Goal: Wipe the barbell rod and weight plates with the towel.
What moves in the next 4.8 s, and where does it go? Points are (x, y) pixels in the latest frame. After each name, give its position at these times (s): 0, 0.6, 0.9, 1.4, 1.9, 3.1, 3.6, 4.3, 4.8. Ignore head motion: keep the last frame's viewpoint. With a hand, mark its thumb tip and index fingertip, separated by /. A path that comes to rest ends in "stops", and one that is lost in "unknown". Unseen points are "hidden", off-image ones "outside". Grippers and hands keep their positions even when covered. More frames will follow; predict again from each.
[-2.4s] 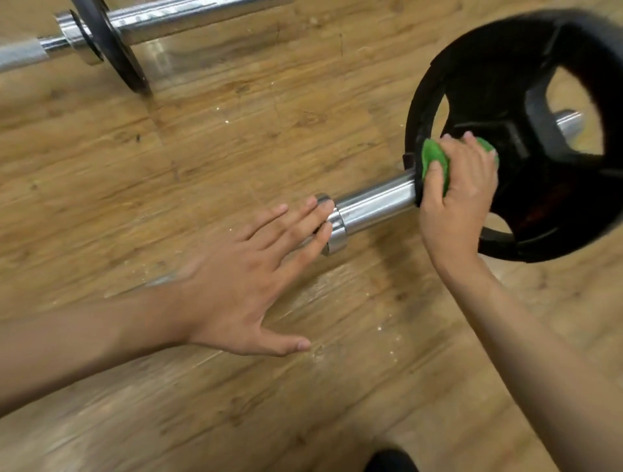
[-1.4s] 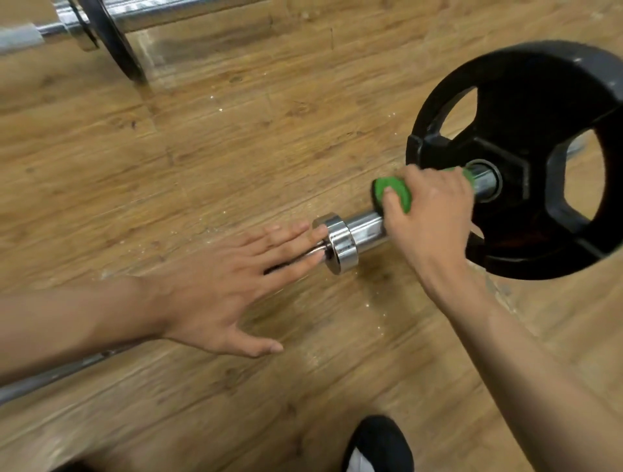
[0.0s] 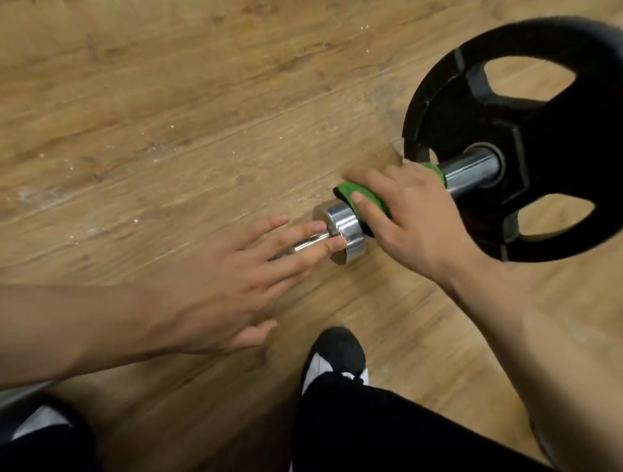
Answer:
green towel with black trim: (375, 195) (443, 191) (388, 205) (360, 161) (352, 102) (380, 10) (392, 31) (370, 119) (378, 151)
chrome barbell with large black plate: (458, 175) (394, 221) (457, 177) (432, 134) (423, 77) (321, 48) (326, 80) (439, 103) (450, 128)
left hand: (276, 313)/(311, 234) (289, 334)/(320, 246) (284, 323)/(317, 240) (264, 271)/(297, 180) (268, 200)/(292, 108) (234, 134)/(247, 6) (251, 167)/(268, 50) (281, 252)/(309, 153) (294, 282)/(324, 186)
right hand: (354, 191)/(349, 174) (439, 188)/(432, 162) (376, 220)/(375, 183) (354, 173)/(354, 131) (335, 117)/(348, 67) (373, 17)/outside (384, 21)/(382, 11) (363, 123)/(358, 102) (370, 159)/(364, 132)

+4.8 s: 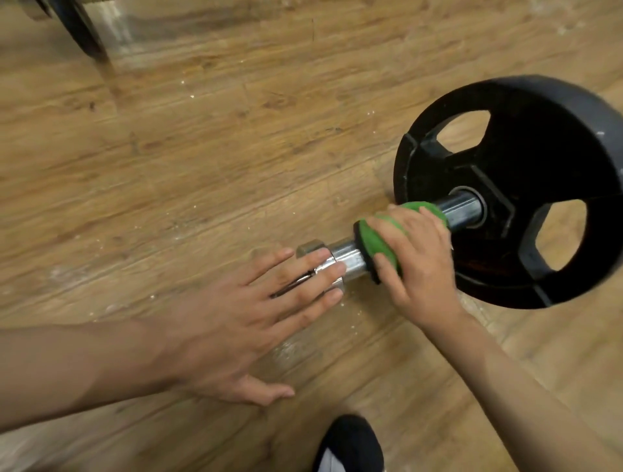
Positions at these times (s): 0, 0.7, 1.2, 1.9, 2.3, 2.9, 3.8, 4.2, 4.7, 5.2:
green towel with black trim: (385, 236) (366, 229) (490, 256) outside (559, 143) (512, 160) (549, 161) (548, 158) (490, 151) (477, 137)
chrome barbell with large black plate: (456, 211) (447, 209) (401, 224) (401, 224) (401, 224) (470, 213) (481, 204) (470, 202) (406, 200) (389, 186)
left hand: (300, 375)/(332, 275) (309, 365)/(327, 256) (373, 204)/(367, 102) outside/(601, 23) outside/(622, 34) outside/(582, 62) outside/(575, 63) outside/(562, 66) (618, 90)/(543, 48) (578, 47)/(525, 28)
right hand: (377, 244)/(371, 217) (349, 217)/(366, 212) (438, 251)/(485, 213) outside (589, 133)/(550, 121) (508, 164)/(494, 149) (498, 168)/(480, 149) (499, 176)/(480, 150) (506, 142)/(489, 127) (492, 127)/(475, 118)

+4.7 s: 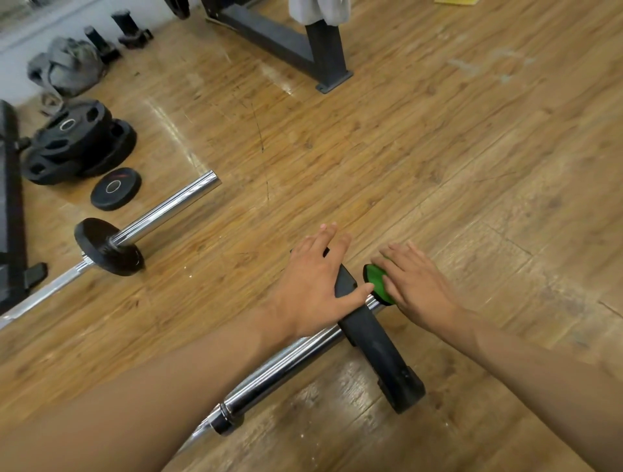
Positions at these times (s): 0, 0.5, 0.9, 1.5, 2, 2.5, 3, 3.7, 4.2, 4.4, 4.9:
green towel with black trim: (380, 282) (369, 271) (357, 261) (351, 257) (355, 264) (366, 262) (367, 261) (372, 270) (388, 261) (378, 261) (353, 260)
chrome barbell with large black plate: (307, 350) (293, 340) (286, 330) (279, 322) (282, 331) (286, 330) (286, 334) (294, 342) (288, 342) (288, 337) (280, 332)
left hand: (371, 283)/(348, 232) (343, 251)/(335, 219) (332, 265)/(345, 224) (327, 242)/(330, 216) (346, 255)/(338, 225) (351, 263)/(344, 231) (349, 265)/(346, 234) (361, 287)/(356, 251) (352, 279)/(350, 246) (362, 274)/(351, 246) (347, 265)/(344, 239)
right hand: (385, 275)/(378, 258) (373, 264)/(367, 251) (355, 249)/(357, 239) (344, 258)/(346, 244) (357, 269)/(349, 248) (369, 264)/(360, 242) (361, 271)/(356, 246) (374, 267)/(364, 245) (356, 293)/(344, 268) (369, 264)/(370, 245) (351, 270)/(340, 254)

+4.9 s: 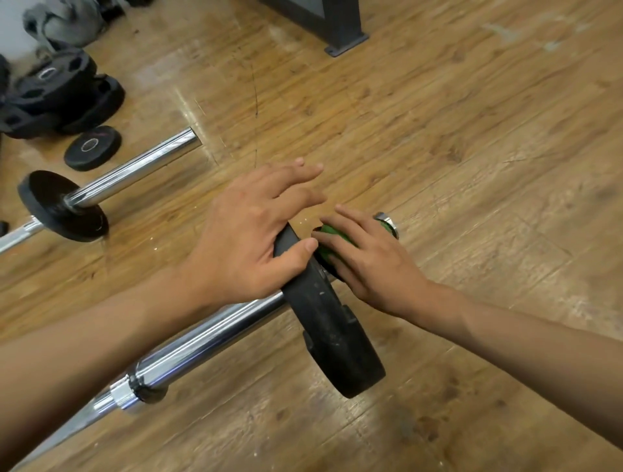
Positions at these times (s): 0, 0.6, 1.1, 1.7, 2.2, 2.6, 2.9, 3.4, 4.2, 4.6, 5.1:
green towel with black trim: (336, 236) (341, 205) (308, 203) (343, 206) (344, 238) (349, 247) (357, 270) (387, 283) (442, 334) (408, 325) (390, 268)
chrome barbell with large black plate: (234, 322) (204, 322) (206, 289) (307, 269) (232, 329) (215, 360) (211, 394) (234, 391) (245, 451) (244, 411) (235, 364)
left hand: (315, 233)/(319, 200) (320, 243)/(328, 202) (297, 196)/(296, 164) (338, 247)/(334, 187) (319, 254)/(315, 195) (344, 301)/(336, 227) (379, 355)/(369, 266) (389, 354)/(375, 272) outside/(402, 363) (361, 354)/(353, 258) (365, 321)/(376, 242)
right hand: (332, 250)/(320, 228) (336, 217)/(329, 189) (303, 218)/(291, 191) (326, 216)/(321, 186) (335, 261)/(328, 231) (349, 264)/(334, 239) (352, 294)/(337, 263) (385, 288)/(376, 272) (437, 348)/(416, 311) (409, 335)/(380, 299) (386, 280)/(371, 244)

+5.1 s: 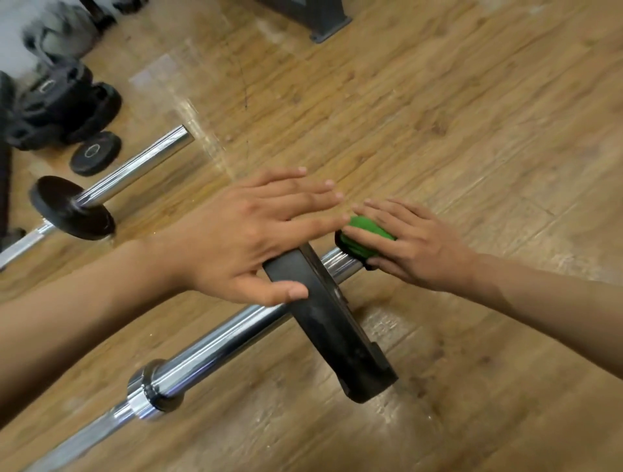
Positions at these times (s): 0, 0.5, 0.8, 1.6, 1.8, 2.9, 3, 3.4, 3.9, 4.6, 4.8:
green towel with black trim: (366, 235) (341, 209) (320, 198) (300, 173) (321, 171) (383, 216) (403, 205) (4, 29) hidden hidden outside
chrome barbell with large black plate: (234, 338) (218, 309) (191, 307) (189, 275) (181, 308) (229, 370) (219, 382) (146, 471) stops
left hand: (324, 270)/(341, 205) (299, 217)/(306, 171) (291, 198)/(299, 154) (253, 142)/(253, 110) (276, 181)/(275, 127) (326, 256)/(333, 203) (318, 245)/(327, 192) unknown
right hand: (364, 246)/(346, 213) (343, 217)/(329, 186) (321, 207)/(302, 180) (291, 190)/(279, 162) (323, 173)/(312, 152) (356, 213)/(378, 199) (375, 199)/(400, 184) unknown

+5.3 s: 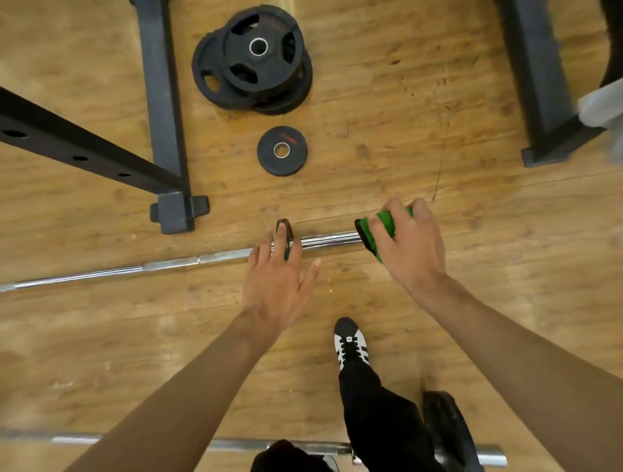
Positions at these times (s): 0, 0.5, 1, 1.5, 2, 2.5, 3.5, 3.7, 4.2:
green towel with black trim: (380, 229) (387, 236) (377, 251) (375, 235) (375, 228) (376, 234) (379, 245) (375, 239) (381, 236)
left hand: (318, 258)/(298, 242) (315, 249)/(300, 229) (298, 239)/(285, 220) (300, 233)/(291, 215) (306, 229)/(295, 215) (309, 243)/(293, 226) (309, 250)/(296, 233) (308, 246)/(297, 231) (308, 245)/(295, 234)
right hand: (375, 216)/(386, 220) (386, 220)/(394, 227) (374, 236)/(380, 245) (369, 228)/(374, 229) (375, 219)/(376, 219) (377, 227)/(379, 222) (358, 237)/(363, 230) (364, 235)/(367, 229) (374, 235)/(377, 228)

